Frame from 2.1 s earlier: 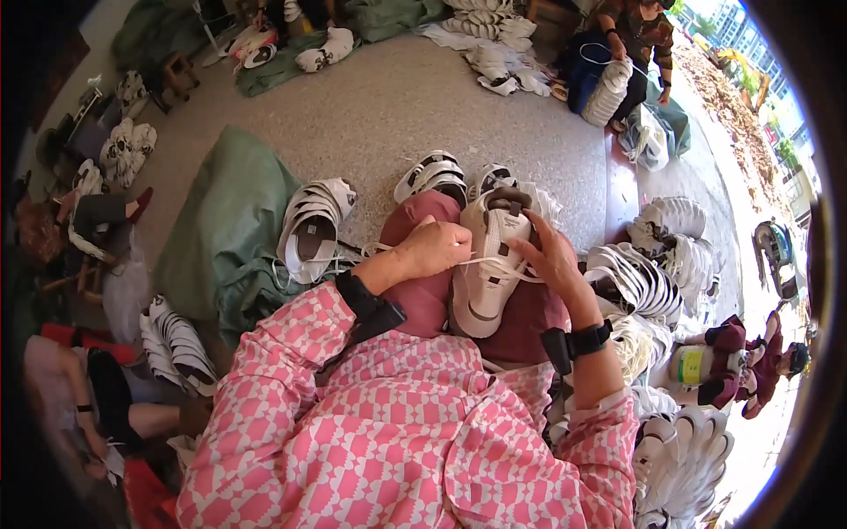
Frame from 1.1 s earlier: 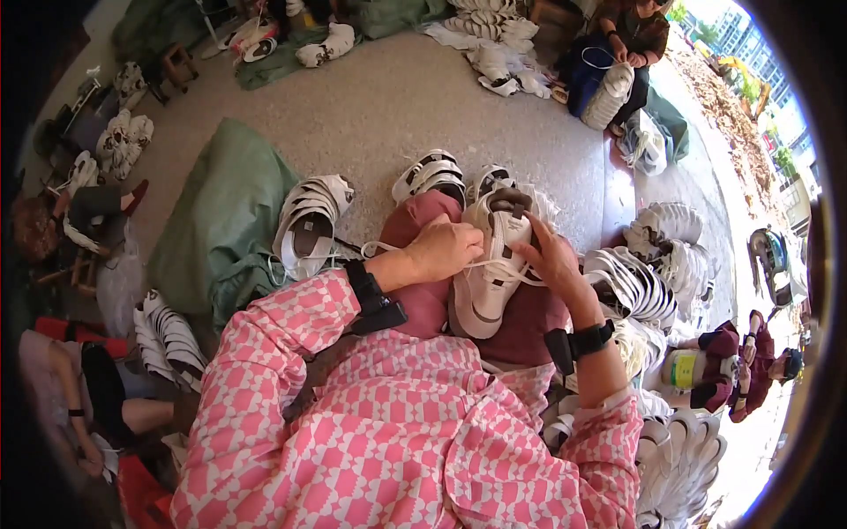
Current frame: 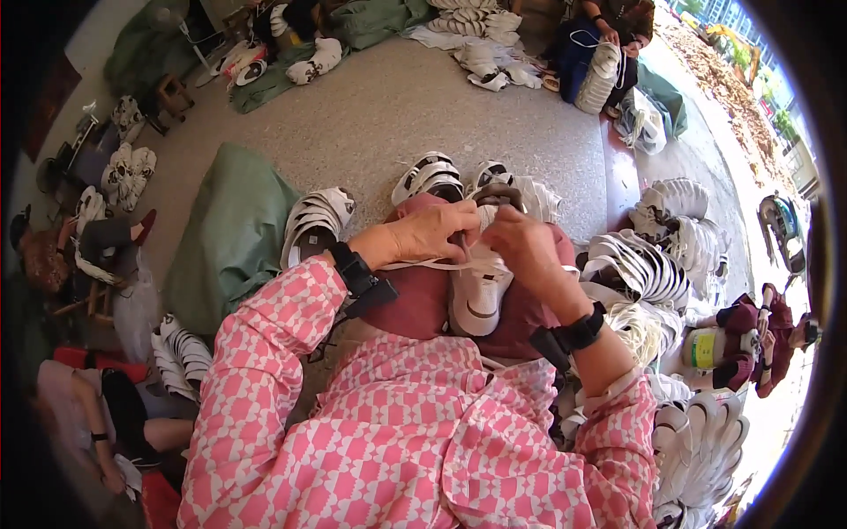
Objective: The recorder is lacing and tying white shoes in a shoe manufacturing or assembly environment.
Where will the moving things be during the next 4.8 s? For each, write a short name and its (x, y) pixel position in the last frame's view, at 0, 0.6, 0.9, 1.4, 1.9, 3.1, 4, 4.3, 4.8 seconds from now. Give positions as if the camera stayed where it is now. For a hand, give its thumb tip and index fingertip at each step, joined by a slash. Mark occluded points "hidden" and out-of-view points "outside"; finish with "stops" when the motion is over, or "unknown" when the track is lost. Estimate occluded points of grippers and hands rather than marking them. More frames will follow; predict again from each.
white shoelace: (468, 266) (513, 269) (510, 267) (513, 267) (517, 268) (497, 272) (486, 243) (495, 260) (495, 266)
left hand: (465, 259)/(463, 244) (476, 262)/(471, 253) (476, 254)/(470, 247) (474, 268)/(483, 243) (472, 263)/(491, 237) (512, 256)/(508, 241) (358, 137)/(356, 127) (490, 227)/(493, 212) (502, 244)/(493, 233)
right hand: (501, 235)/(499, 232) (562, 182)/(553, 179) (636, 189)/(633, 188) (731, 216)/(728, 210) (802, 333)/(796, 352) (526, 267)/(526, 253) (530, 263)/(533, 252) (519, 268)/(523, 265) (533, 265)/(533, 266)

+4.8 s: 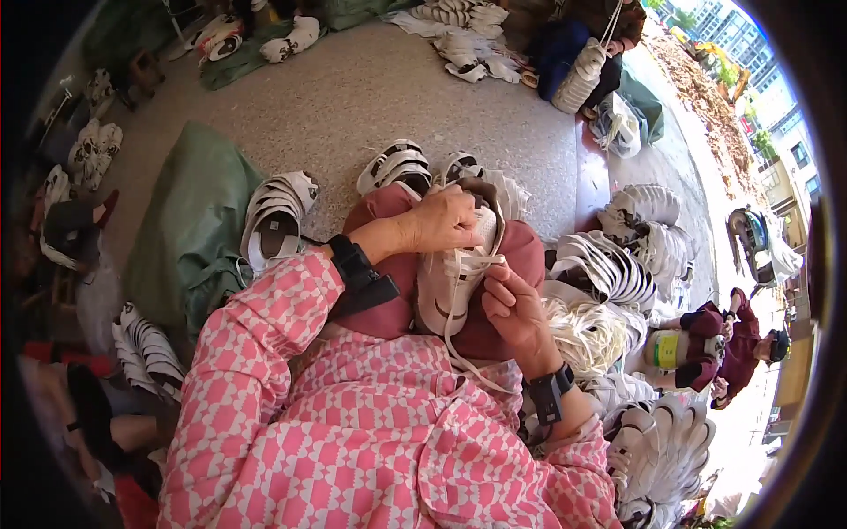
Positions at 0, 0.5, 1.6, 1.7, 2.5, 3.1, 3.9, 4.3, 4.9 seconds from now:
white shoelace: (466, 264) (466, 262) (480, 258) (481, 257) (462, 264) (464, 264) (463, 264) (485, 255) (433, 232)
left hand: (474, 242)/(465, 230) (487, 186)/(475, 213) (488, 220)/(476, 206) (487, 218)/(475, 205) (488, 217)/(489, 207) (488, 215)/(483, 207) (487, 217)/(485, 208) (457, 251)/(455, 240) (224, 152)/(221, 150)
right hand: (504, 266)/(505, 266) (496, 246)/(498, 237) (573, 274)/(566, 263) (548, 267)/(545, 254) (484, 254)/(482, 248) (490, 236)/(496, 235) (488, 248)/(490, 238) (525, 251)/(530, 242) (523, 238)/(524, 233)

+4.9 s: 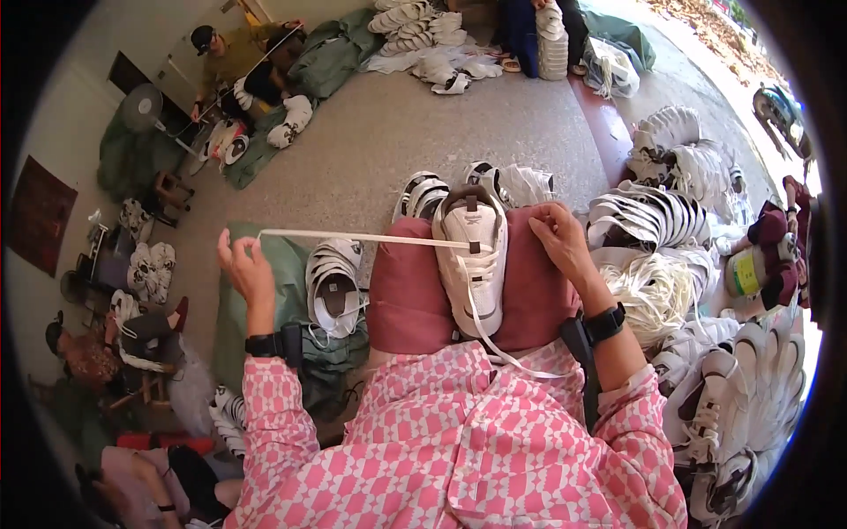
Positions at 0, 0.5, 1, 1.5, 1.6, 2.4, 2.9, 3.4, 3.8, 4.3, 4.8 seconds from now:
white shoelace: (458, 247) (465, 261) (459, 265) (438, 255) (437, 255) (470, 260) (471, 259) (473, 259) (475, 259) (482, 261) (482, 262)
left hand: (256, 243)/(253, 242) (438, 271)/(446, 256) (451, 258)/(456, 250) (188, 269)/(196, 252) (163, 276)/(174, 261) (464, 239)/(457, 233) (464, 242)/(459, 239) (469, 245)/(471, 242) (469, 244)/(463, 222) (469, 245)/(467, 226) (473, 241)/(470, 225)
right hand: (535, 221)/(537, 216) (513, 232)/(514, 223) (510, 225)/(513, 221) (512, 229)/(513, 224) (513, 229)/(514, 225) (515, 232)/(515, 226) (515, 232)/(516, 227) (517, 233)/(517, 227) (515, 235)/(516, 231) (503, 248)/(502, 243) (509, 256)/(500, 250)

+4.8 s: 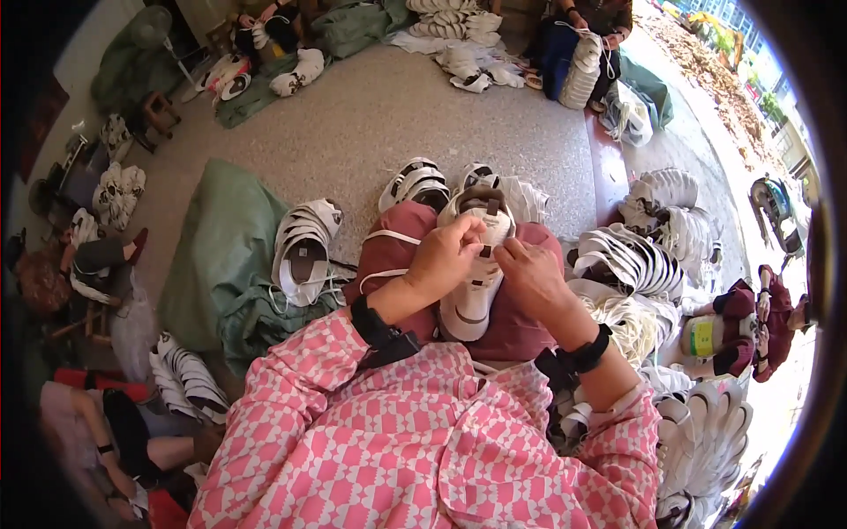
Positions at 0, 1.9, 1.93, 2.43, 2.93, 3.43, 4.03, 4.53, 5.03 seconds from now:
white shoelace: (482, 266) (501, 262) (501, 263) (481, 252) (474, 253) (476, 254) (475, 254) (472, 252) (468, 253)
left hand: (478, 243)/(479, 226) (471, 264)/(473, 260) (469, 266)/(473, 261) (444, 242)/(426, 235) (351, 230)/(348, 228) (416, 274)/(413, 256) (469, 257)/(465, 220) (295, 211)/(309, 213) (260, 236)/(275, 228)
right hand: (508, 267)/(502, 258) (501, 285)/(502, 294) (507, 280)/(511, 286) (546, 245)/(554, 254) (590, 264)/(583, 257) (578, 273)/(571, 273) (516, 245)/(505, 244) (633, 274)/(628, 264) (634, 292)/(631, 289)

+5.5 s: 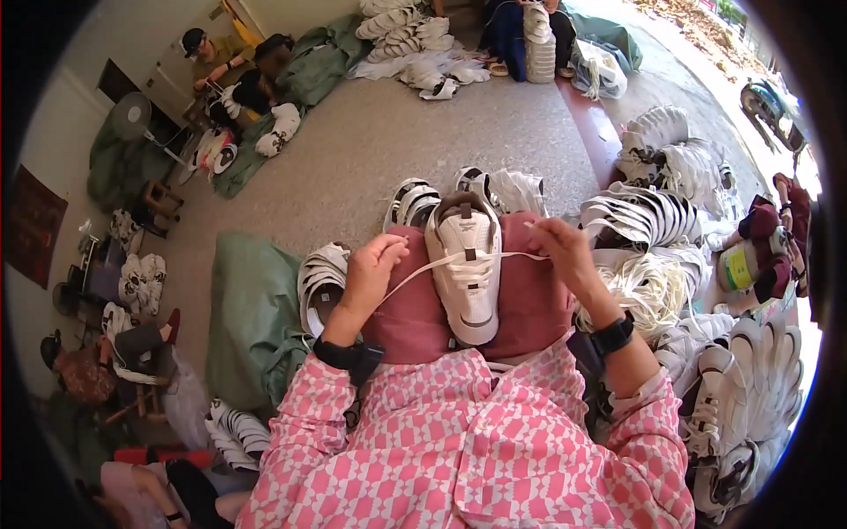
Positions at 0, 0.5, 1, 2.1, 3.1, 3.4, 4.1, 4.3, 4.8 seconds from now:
white shoelace: (470, 259) (474, 260) (477, 257) (461, 263) (476, 256) (489, 258) (497, 260) (494, 261) (488, 261)
left hand: (397, 245)/(402, 244) (433, 262)/(431, 263) (441, 256)/(436, 262) (444, 264)/(450, 241) (462, 258)/(452, 253) (454, 266)/(446, 266) (484, 244)/(484, 241) stops
right hand: (543, 229)/(538, 230) (512, 249)/(514, 253) (507, 246)/(511, 254) (472, 247)/(463, 241) (488, 199)/(477, 211) (555, 156)/(550, 154) (507, 253)/(491, 225) (506, 255)/(495, 228) (491, 238)/(496, 225)

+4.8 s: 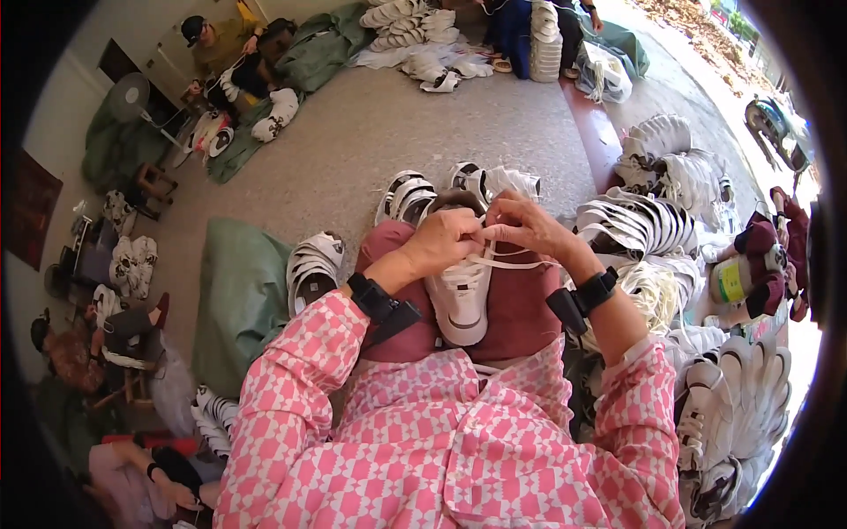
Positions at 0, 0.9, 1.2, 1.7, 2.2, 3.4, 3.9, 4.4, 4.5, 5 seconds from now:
white shoelace: (482, 261) (484, 263) (484, 260) (477, 262) (473, 264) (476, 260) (469, 256) stops
left hand: (478, 246)/(478, 242) (479, 247)/(480, 238) (480, 238)/(474, 230) (468, 236)/(462, 235) (461, 251)/(443, 244) (473, 255)/(463, 251) (452, 237)/(461, 229) (395, 243)/(396, 247) (380, 245)/(380, 249) (334, 252)/(338, 250)
right hand: (486, 238)/(491, 225) (509, 258)/(511, 255) (509, 248)/(508, 255) (515, 247)/(512, 247) (520, 221)/(517, 229) (504, 201)/(494, 189) (520, 196)/(506, 188) (559, 190)/(550, 179) (564, 193)/(556, 183) (580, 222)/(583, 214)

